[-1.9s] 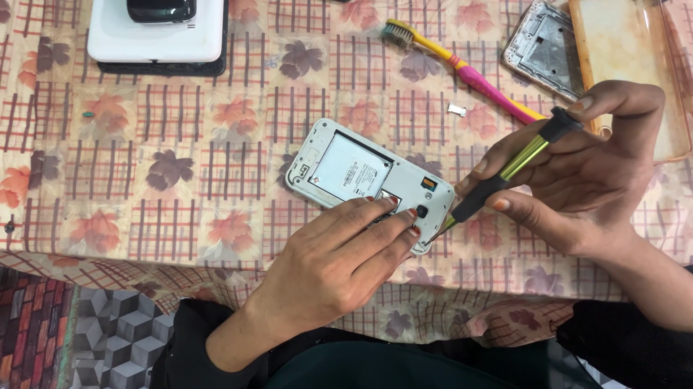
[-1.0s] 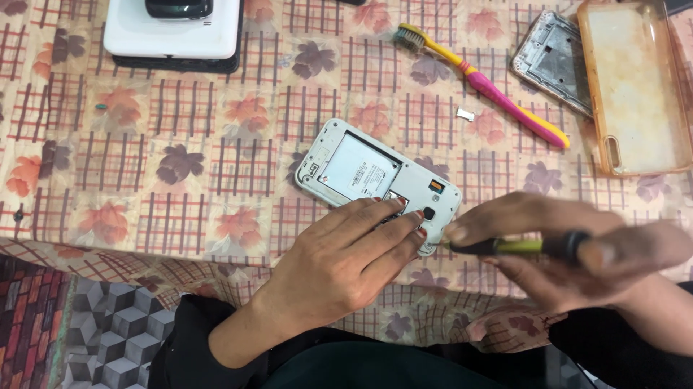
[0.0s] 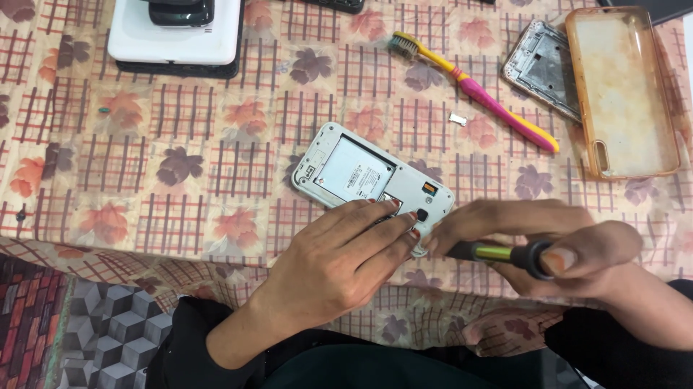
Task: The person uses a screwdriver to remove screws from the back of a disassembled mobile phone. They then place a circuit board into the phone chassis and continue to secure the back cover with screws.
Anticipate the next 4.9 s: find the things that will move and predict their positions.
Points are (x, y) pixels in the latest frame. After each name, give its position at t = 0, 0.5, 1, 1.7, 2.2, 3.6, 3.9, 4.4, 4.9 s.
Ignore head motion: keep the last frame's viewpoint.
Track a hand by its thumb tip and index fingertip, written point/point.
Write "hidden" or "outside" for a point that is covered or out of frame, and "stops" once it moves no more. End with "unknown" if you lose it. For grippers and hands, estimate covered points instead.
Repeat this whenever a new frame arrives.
white phone with open back: (374, 189) (375, 190) (389, 204) (408, 214) (395, 189) (394, 193) stops
green and black screwdriver: (489, 252) (562, 179) (487, 140) (676, 81) outside (536, 226) (539, 233) (536, 238) (539, 233)
translucent orange phone case: (623, 92) (623, 92) (623, 92) (617, 89) (599, 99) stops
left hand: (399, 254)/(405, 239) (408, 260)/(398, 199) (365, 241)/(332, 196) (371, 274)/(356, 208) (298, 196)/(315, 156) (414, 260)/(427, 232) stops
right hand: (483, 276)/(461, 240) (522, 207)/(600, 158) (487, 182)/(470, 164) (641, 86)/(654, 91) outside (601, 223)/(515, 222) (610, 224)/(544, 232) (581, 259)/(544, 243) (602, 249)/(554, 238)

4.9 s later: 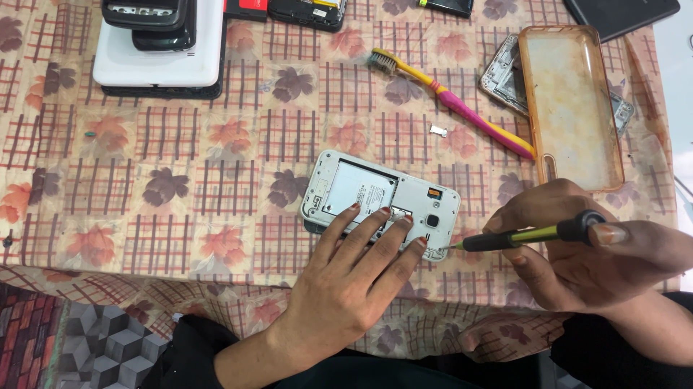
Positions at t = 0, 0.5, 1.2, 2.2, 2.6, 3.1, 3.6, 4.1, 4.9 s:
white phone with open back: (380, 205) (380, 206) (378, 203) (379, 198) (374, 209) (416, 203) stops
green and black screwdriver: (521, 237) (551, 233) (637, 89) (620, 112) (621, 113) (533, 255) (530, 253) (525, 256) (522, 244)
left hand: (403, 271)/(415, 245) (404, 272)/(414, 244) (405, 268)/(413, 241) (359, 247)/(322, 215) (363, 303)/(344, 240) (409, 290)/(399, 256) stops
right hand: (580, 250)/(536, 241) (540, 250)/(535, 218) (633, 97)/(635, 90) (607, 124)/(623, 104) (616, 129)/(618, 120) (546, 262)/(566, 231) (522, 262)/(598, 218) (517, 268)/(585, 227) (530, 272)/(604, 227)

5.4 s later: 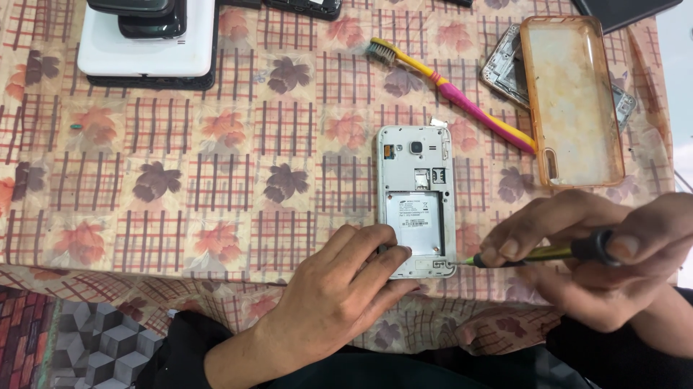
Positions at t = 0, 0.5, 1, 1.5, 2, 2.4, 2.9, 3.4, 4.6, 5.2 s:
green and black screwdriver: (536, 254) (529, 253) (529, 245) (532, 245) (532, 246) (527, 262) (526, 253) (553, 279) (578, 271) (551, 285)
right hand: (525, 284)/(609, 226) (516, 285)/(598, 217) (519, 269)/(592, 214) (511, 266)/(568, 206) (506, 270)/(521, 227) (526, 290)/(592, 254) (517, 273)/(594, 234) (485, 271)/(657, 286) (510, 270)/(656, 256) (487, 274)/(619, 295)

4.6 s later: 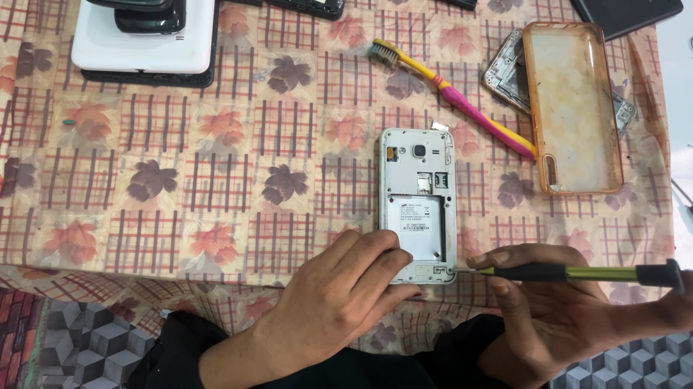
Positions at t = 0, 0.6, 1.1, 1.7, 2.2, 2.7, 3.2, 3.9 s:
green and black screwdriver: (574, 273) (549, 288) (522, 288) (510, 299) (519, 284) (528, 296) (528, 288) (542, 288)
right hand: (506, 271)/(650, 260) (485, 276)/(619, 299) (484, 287)/(564, 267) (494, 306)/(569, 290) (512, 298)/(607, 291) (502, 293)/(591, 285) (494, 295)/(607, 292) (493, 291)/(638, 301)

